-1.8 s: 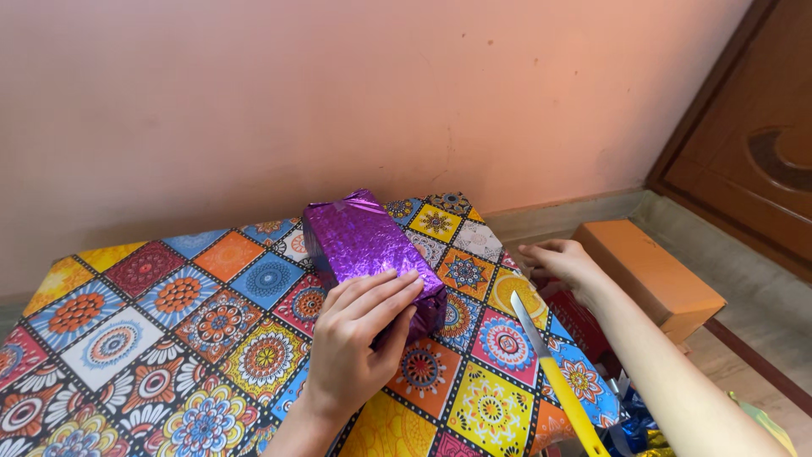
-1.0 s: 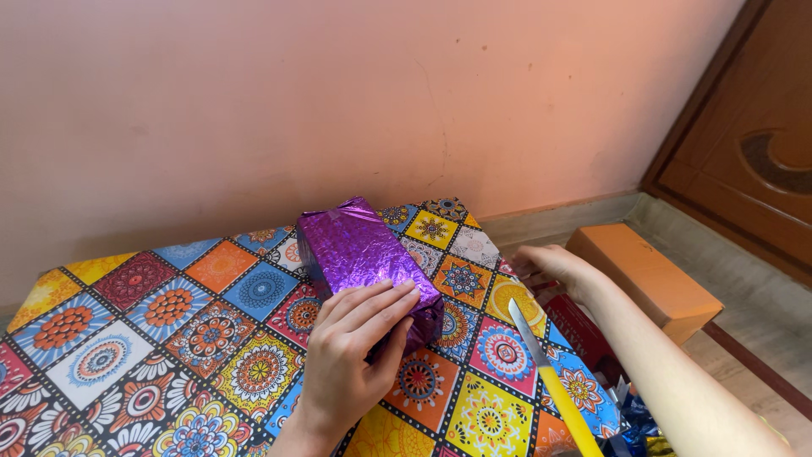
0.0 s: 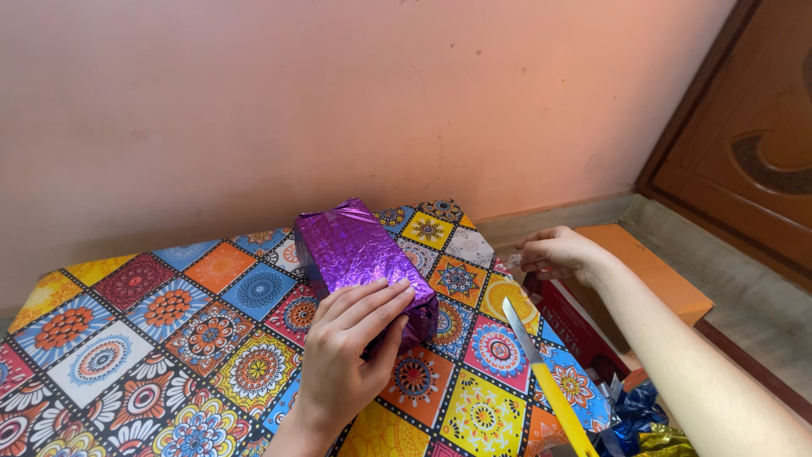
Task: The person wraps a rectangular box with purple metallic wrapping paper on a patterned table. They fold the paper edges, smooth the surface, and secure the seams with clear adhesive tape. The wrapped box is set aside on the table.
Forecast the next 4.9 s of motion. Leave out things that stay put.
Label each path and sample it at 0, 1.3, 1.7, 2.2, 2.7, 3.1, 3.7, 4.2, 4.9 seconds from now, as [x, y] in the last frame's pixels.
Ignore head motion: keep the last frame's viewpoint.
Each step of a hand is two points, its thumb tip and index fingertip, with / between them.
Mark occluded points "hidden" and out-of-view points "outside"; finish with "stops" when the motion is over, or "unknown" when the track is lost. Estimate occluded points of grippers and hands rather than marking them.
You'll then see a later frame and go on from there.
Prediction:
box wrapped in purple metallic paper: [363, 268] [366, 268] [379, 268] [415, 250] [416, 253] [406, 252] stops
left hand: [400, 317]/[409, 290] [402, 316]/[412, 289] [425, 310]/[433, 286] [484, 278]/[488, 263] [467, 278]/[484, 263] [469, 291]/[482, 292] [521, 241]/[520, 238] [511, 254]/[504, 245] [511, 246]/[500, 244]

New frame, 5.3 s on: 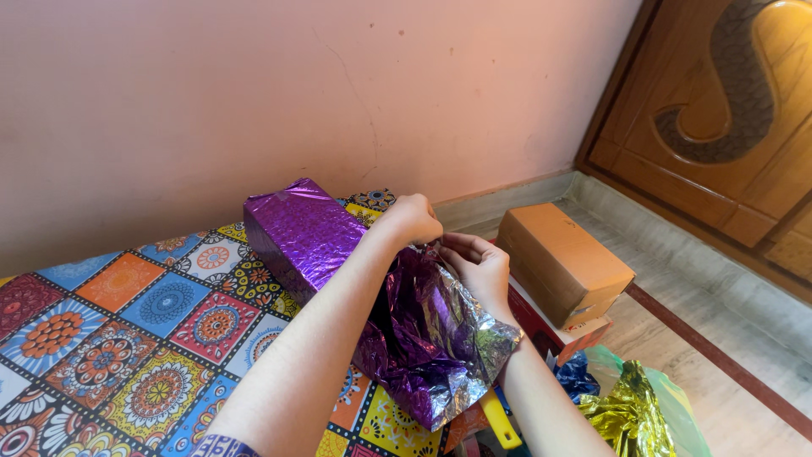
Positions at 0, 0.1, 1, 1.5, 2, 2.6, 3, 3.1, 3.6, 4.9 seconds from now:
right hand: [444, 249]/[445, 238] [444, 248]/[444, 238] [449, 244]/[446, 234] [457, 245]/[448, 236] [450, 243]/[445, 236] [448, 244]/[446, 235] [442, 247]/[449, 241] [440, 248]/[444, 246] [444, 247]/[444, 249] [438, 257]/[445, 263]

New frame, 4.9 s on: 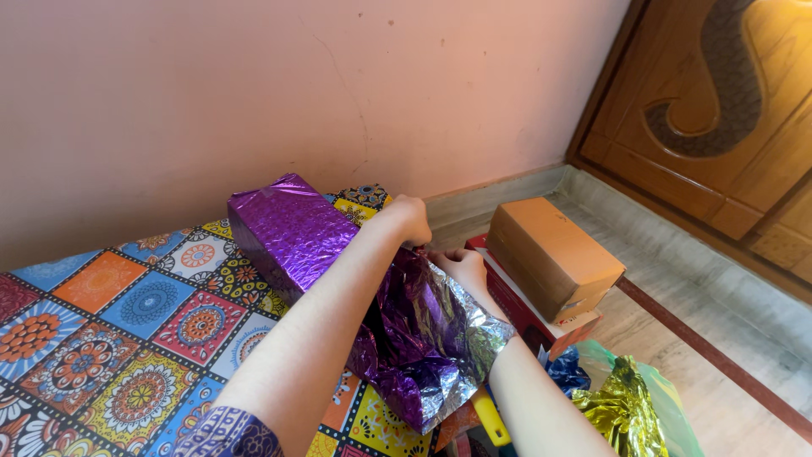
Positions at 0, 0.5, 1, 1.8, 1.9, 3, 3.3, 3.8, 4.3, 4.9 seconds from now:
box wrapped in purple metallic paper: [302, 246] [302, 246] [302, 246] [302, 246] [302, 246] [240, 289] [125, 337] [111, 340] stops
strip of clear tape: [428, 250] [429, 241] [431, 232] [443, 248] [441, 250] hidden hidden [431, 444] hidden hidden
left hand: [414, 236]/[411, 229] [424, 236]/[410, 223] [415, 231]/[424, 225] [423, 209]/[421, 190] [429, 188]/[426, 167] [220, 361]/[143, 301] [88, 448]/outside outside outside/[343, 442] outside
right hand: [432, 255]/[440, 261] [442, 270]/[428, 276] [438, 234]/[450, 231] [462, 235]/[453, 236] [467, 236]/[453, 235] [314, 251]/[322, 215] [259, 348]/[261, 291] outside/[436, 445] outside outside

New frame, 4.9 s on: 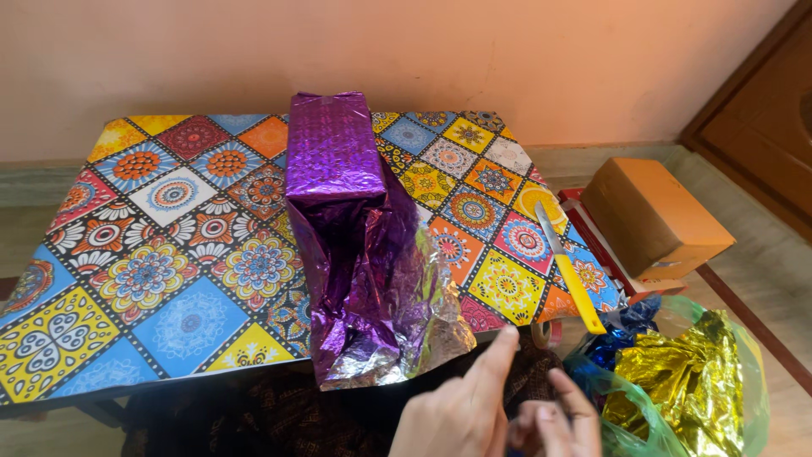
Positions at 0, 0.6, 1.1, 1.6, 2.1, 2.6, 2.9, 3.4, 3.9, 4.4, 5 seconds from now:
box wrapped in purple metallic paper: [335, 165] [335, 165] [340, 169] [337, 167] [340, 173] [347, 170] [347, 174] [341, 176] [341, 185] [349, 179] [349, 176]
left hand: [495, 406]/[498, 334] [310, 264]/[249, 227] [352, 270]/[286, 211] [360, 272]/[294, 225] [352, 290]/[314, 252] [356, 293]/[337, 240] [361, 291]/[352, 245] [351, 367]/[341, 255] [357, 332]/[352, 265] [350, 311]/[355, 292] [347, 266]/[341, 266]
right hand: [544, 413]/[560, 382] [411, 247]/[446, 217] [373, 248]/[399, 218] [389, 260]/[403, 228] [388, 276]/[397, 244] [392, 281]/[387, 239] [382, 282]/[377, 239] [384, 295]/[373, 244] [372, 375]/[362, 267] [399, 307]/[392, 286] [371, 294]/[382, 256]

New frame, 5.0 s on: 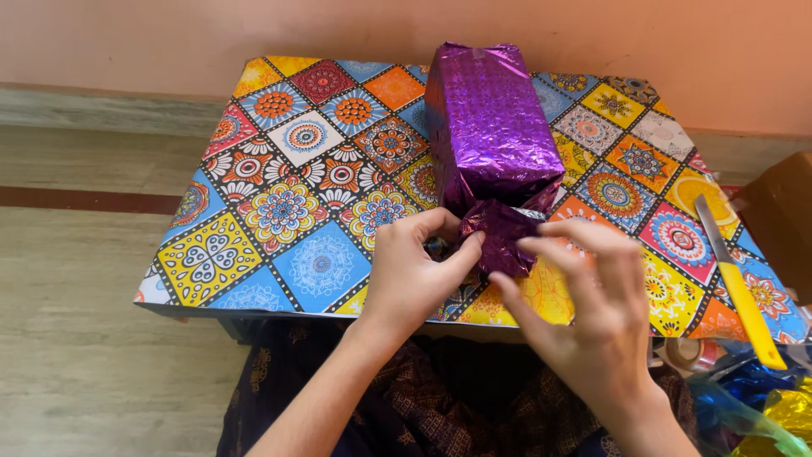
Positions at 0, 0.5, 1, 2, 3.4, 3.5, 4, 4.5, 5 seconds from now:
left hand: [479, 236]/[468, 235] [488, 180]/[489, 153] [484, 243]/[483, 170] [524, 275]/[484, 210] [497, 237]/[499, 186] [495, 228]/[490, 200] [496, 214]/[489, 198] stops
right hand: [507, 271]/[532, 232] [502, 262]/[492, 230] [503, 256]/[498, 228] [532, 225]/[551, 198] [516, 233]/[518, 212] [517, 229]/[524, 199] [522, 223]/[544, 196] [514, 226]/[554, 199] [526, 220]/[551, 206]

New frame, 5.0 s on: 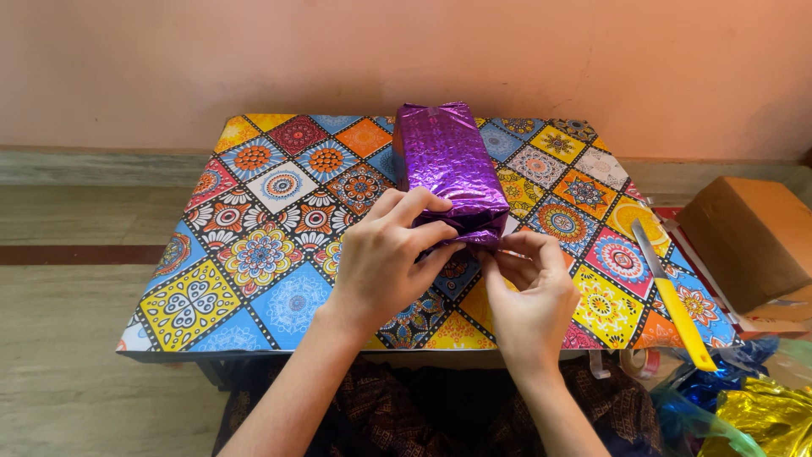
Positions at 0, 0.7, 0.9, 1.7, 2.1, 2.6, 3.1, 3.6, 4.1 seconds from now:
box wrapped in purple metallic paper: [448, 174] [450, 171] [448, 170] [489, 198] [504, 205] [506, 206] [505, 206] [507, 208] [500, 205]
strip of clear tape: [599, 364] [599, 364] [599, 364] [599, 364] [599, 364] [599, 364] [607, 365] [620, 315] [607, 276]
left hand: [455, 246]/[449, 235] [454, 244]/[453, 232] [456, 239]/[449, 208] [509, 254]/[518, 219] [524, 255]/[534, 234] stops
right hand: [485, 254]/[506, 241] [467, 250]/[472, 179] [465, 242]/[462, 190] [525, 246]/[523, 219] [594, 249]/[581, 222] [602, 390]/[611, 340] [609, 381]/[626, 371] [643, 310]/[641, 304] [622, 274]/[633, 273]

